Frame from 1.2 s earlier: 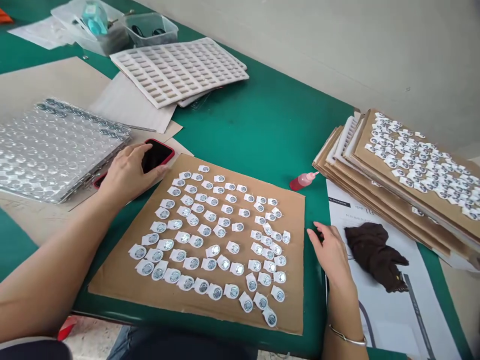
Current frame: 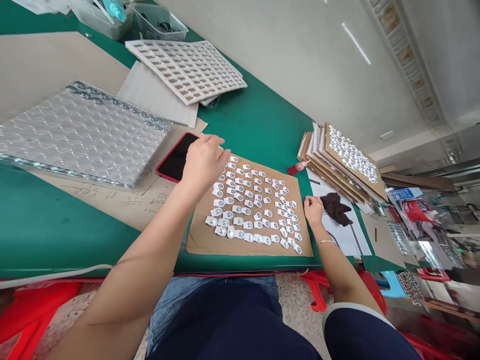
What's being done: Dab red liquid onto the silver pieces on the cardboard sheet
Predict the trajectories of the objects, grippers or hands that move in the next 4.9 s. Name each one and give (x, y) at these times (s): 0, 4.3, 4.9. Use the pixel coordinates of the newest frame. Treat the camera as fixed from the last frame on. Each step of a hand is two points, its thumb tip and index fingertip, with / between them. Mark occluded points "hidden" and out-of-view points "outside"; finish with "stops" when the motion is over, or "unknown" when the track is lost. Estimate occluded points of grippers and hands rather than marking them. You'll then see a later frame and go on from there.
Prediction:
dark pointed tweezers: hidden (329, 217) (329, 190)
left hand: (227, 150)/(225, 142) (265, 166)/(277, 158) (275, 160)/(271, 151)
right hand: (305, 197)/(309, 194) (326, 221)/(323, 222) (327, 193)/(323, 193)

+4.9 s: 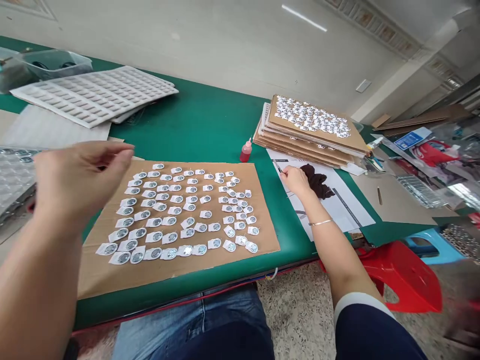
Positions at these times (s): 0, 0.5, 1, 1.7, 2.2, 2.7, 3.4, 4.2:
silver metal tweezers: hidden (73, 149) hidden hidden hidden (176, 158) (176, 187) (181, 220)
thin metal pick tool: hidden hidden hidden (280, 180) (290, 192) stops
right hand: (285, 173)/(284, 174) (297, 193)/(294, 195) unknown

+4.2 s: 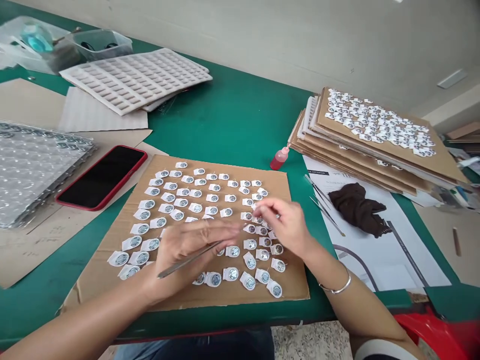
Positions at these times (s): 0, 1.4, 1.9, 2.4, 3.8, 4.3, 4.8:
small bottle of red liquid: (280, 158) (317, 215) (313, 232) (282, 221) (285, 208) (304, 196) (302, 200)
silver metal tweezers: (197, 255) hidden hidden (61, 142) (229, 201) (198, 205) (178, 172)
right hand: (264, 208)/(257, 209) (319, 209)/(311, 207) (313, 225)/(307, 220) (269, 228)/(280, 216) (289, 201)/(277, 204) (300, 198)/(301, 193) (274, 221)/(273, 208)

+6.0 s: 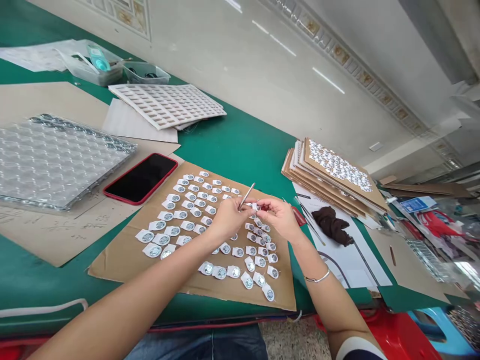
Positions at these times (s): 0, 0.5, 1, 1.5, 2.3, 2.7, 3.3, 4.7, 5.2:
silver metal tweezers: (246, 196) (251, 198) (254, 202) (254, 202) (258, 206) (261, 210) stops
silver piece with white tab: (255, 206) (255, 206) (255, 209) (256, 213) (257, 215) (259, 218) stops
left hand: (256, 211)/(257, 201) (253, 210)/(256, 203) (254, 213)/(260, 207) (256, 215)/(257, 210) (256, 218)/(259, 214) (259, 222)/(262, 219) (258, 221)/(262, 216) (261, 223)/(264, 221) (262, 224)/(264, 219)
right hand: (256, 212)/(256, 205) (262, 209)/(259, 206) (263, 212)/(260, 212) (267, 214)/(262, 217) (263, 218)/(254, 220) (266, 221)/(258, 222) (267, 220)/(265, 220) (269, 222)/(266, 224) (271, 222)/(269, 228)

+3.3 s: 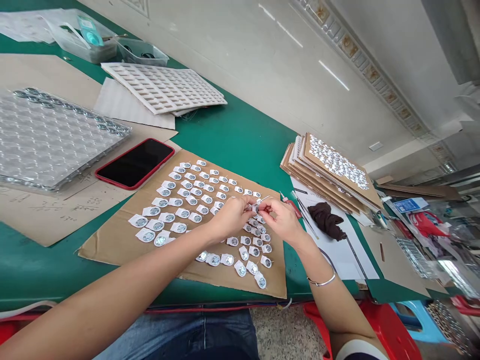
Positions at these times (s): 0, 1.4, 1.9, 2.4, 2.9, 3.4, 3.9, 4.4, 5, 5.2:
silver metal tweezers: (255, 202) (257, 202) (256, 201) (256, 200) (257, 202) (258, 202) (258, 200) (251, 195) (213, 135) (173, 54)
silver piece with white tab: (255, 208) (256, 210) (256, 210) (257, 210) (257, 211) (258, 211) (258, 210) (258, 208) (281, 206) (272, 211)
left hand: (253, 212)/(258, 208) (257, 213)/(259, 212) (257, 215)/(260, 210) (258, 214)/(260, 209) (259, 215)/(261, 212) (260, 216)/(262, 214) (259, 215)/(262, 211) (258, 210)/(262, 204) (228, 156)/(225, 156) (198, 99)/(189, 98)
right hand: (262, 211)/(260, 211) (264, 213)/(261, 215) (266, 214)/(264, 219) (267, 214)/(262, 217) (268, 217)/(263, 221) (267, 216)/(265, 219) (266, 214)/(264, 216) (265, 207)/(262, 205) (280, 207)/(279, 209) (271, 211)/(271, 213)

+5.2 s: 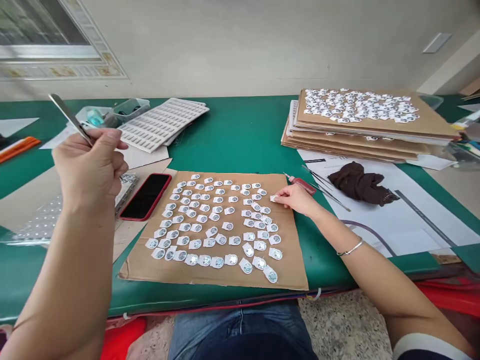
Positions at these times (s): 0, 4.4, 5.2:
small bottle of red liquid: (302, 185) (288, 189) (286, 191)
silver metal tweezers: (73, 120) (154, 174) (150, 177)
left hand: (124, 139)/(119, 142) (168, 181)/(164, 173) (165, 180)/(161, 175)
right hand: (272, 199)/(275, 201) (309, 200)/(309, 192) (289, 236)/(288, 233)

